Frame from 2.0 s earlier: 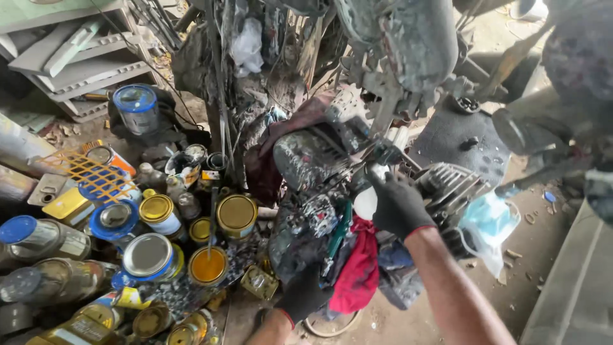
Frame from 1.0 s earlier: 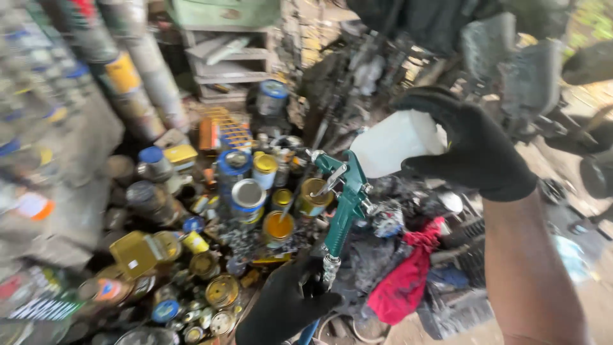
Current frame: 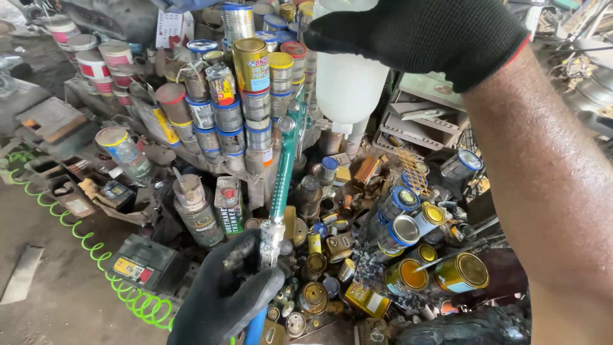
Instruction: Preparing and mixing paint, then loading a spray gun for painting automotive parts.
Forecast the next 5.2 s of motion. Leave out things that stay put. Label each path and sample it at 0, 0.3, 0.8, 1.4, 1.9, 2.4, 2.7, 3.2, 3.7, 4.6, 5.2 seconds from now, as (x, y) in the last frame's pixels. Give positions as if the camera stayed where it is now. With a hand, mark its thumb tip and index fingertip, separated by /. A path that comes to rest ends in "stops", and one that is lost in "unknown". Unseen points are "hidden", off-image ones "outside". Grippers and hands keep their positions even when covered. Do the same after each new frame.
green spray gun with white cup: (292, 139) (264, 171) (350, 237) (374, 265) (369, 268) (367, 266) (372, 267) (374, 262) (379, 262) (373, 259) (387, 264)
white spray cup lid: (433, 140) (317, 90) (387, 220) (421, 266) (468, 287) (415, 298) (410, 294) (407, 287) (428, 299) (442, 303) (441, 305)
green coiled air hose: (125, 287) (127, 261) (213, 289) (266, 293) (283, 283) (292, 277) (293, 273) (301, 269) (307, 265) (293, 267) (275, 278)
left hand: (275, 277)/(276, 247) (257, 265)/(246, 215) (336, 268)/(333, 252) (356, 291)/(355, 272) (366, 292)/(363, 270) (368, 286)/(357, 266) (366, 285)/(359, 262) (368, 282)/(361, 263) (372, 281)/(365, 262) (365, 276)/(361, 261) (370, 279)/(374, 266)

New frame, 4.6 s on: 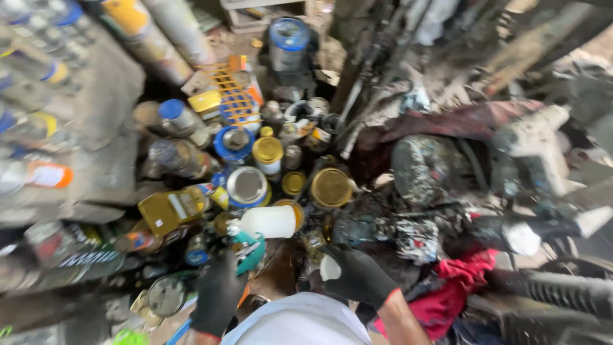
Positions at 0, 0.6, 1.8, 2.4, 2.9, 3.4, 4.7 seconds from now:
green spray gun with white cup: (252, 243) (267, 245) (238, 259) (227, 274) (233, 274) (275, 299) (346, 291)
white spray cup lid: (329, 268) (329, 273) (463, 292) (464, 276) (476, 291) (316, 322) (384, 306)
green coiled air hose: (129, 337) outside (158, 339) outside outside hidden hidden
left hand: (248, 270)/(235, 257) (252, 273)/(251, 256) (242, 295)/(234, 272) (238, 309)/(229, 287) (237, 304)/(229, 285) (274, 318)/(272, 282) (335, 304)/(343, 295)
right hand: (327, 284)/(323, 249) (327, 289)/(320, 250) (435, 294)/(472, 268) (445, 277)/(479, 262) (443, 288)/(478, 270) outside/(299, 294) (358, 316)/(391, 272)

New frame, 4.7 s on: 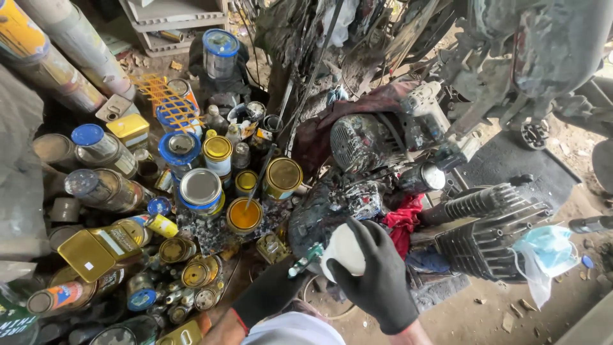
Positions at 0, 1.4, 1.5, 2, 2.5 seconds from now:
green spray gun with white cup: (314, 256) (401, 178) (409, 188) (389, 222) (397, 219)
white spray cup lid: (349, 251) (462, 186) (489, 203) (457, 209) (446, 202)
green coiled air hose: hidden (200, 316) (203, 313) (217, 309) outside
left hand: (307, 274)/(312, 266) (323, 212)/(320, 202) (326, 216)/(321, 205) (335, 277)/(333, 265) (357, 278)/(346, 266)
right hand: (330, 269)/(347, 220) (435, 193)/(483, 167) (430, 197)/(474, 165) (449, 229)/(455, 176) (444, 221)/(445, 178)

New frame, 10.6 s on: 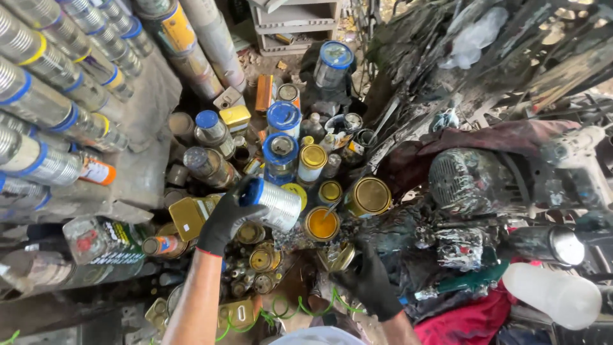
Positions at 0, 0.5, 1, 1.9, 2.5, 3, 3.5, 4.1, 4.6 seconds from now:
ribbed silver can with clean blue lid: (273, 204) (259, 214) (246, 243) (263, 205) (287, 188) (292, 193) (286, 197) stops
round gold can lid: (343, 258) (336, 252) (336, 244) (334, 234) (330, 227) (319, 224) (320, 221) (294, 194) (291, 200)
left hand: (265, 210)/(259, 179) (241, 219)/(238, 189) (215, 259)/(224, 206) (242, 190)/(252, 189) (304, 200)/(270, 161) (298, 200)/(263, 170) (254, 277)/(244, 266) (266, 270)/(254, 262) (237, 314)/(232, 310)
right hand: (334, 274)/(351, 239) (328, 266)/(344, 234) (327, 260)/(341, 229) (323, 250)/(340, 219) (319, 244)/(336, 214) (312, 241)/(324, 218) (313, 238)/(326, 216) (292, 215)/(298, 188) (263, 161)/(286, 136)

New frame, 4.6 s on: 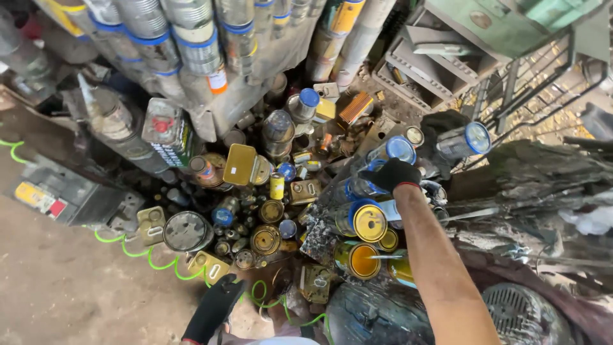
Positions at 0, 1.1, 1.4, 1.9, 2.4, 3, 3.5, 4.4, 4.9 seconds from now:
silver can with blue rim and stained top: (375, 175) (441, 189) (430, 283) (412, 311) (389, 268) (348, 171) (339, 178) (391, 209) (430, 256)
can with white-patched blue lid: hidden (373, 188) (373, 188) (368, 182) (322, 166) (212, 239) (220, 262) (325, 245) (334, 250)
left hand: (244, 286)/(235, 278) (290, 239)/(288, 231) (344, 194)/(338, 193) (337, 182)/(334, 180) (279, 161)/(284, 162) (186, 246)/(185, 243) (200, 263)/(198, 260) (317, 239)/(312, 228) (348, 239)/(351, 205)
right hand: (361, 175)/(389, 168) (435, 198)/(464, 180) (427, 299)/(457, 268) (410, 329)/(433, 306) (380, 282)/(404, 248) (339, 179)/(356, 158) (341, 186)/(360, 165) (386, 228)/(414, 202) (423, 273)/(459, 256)

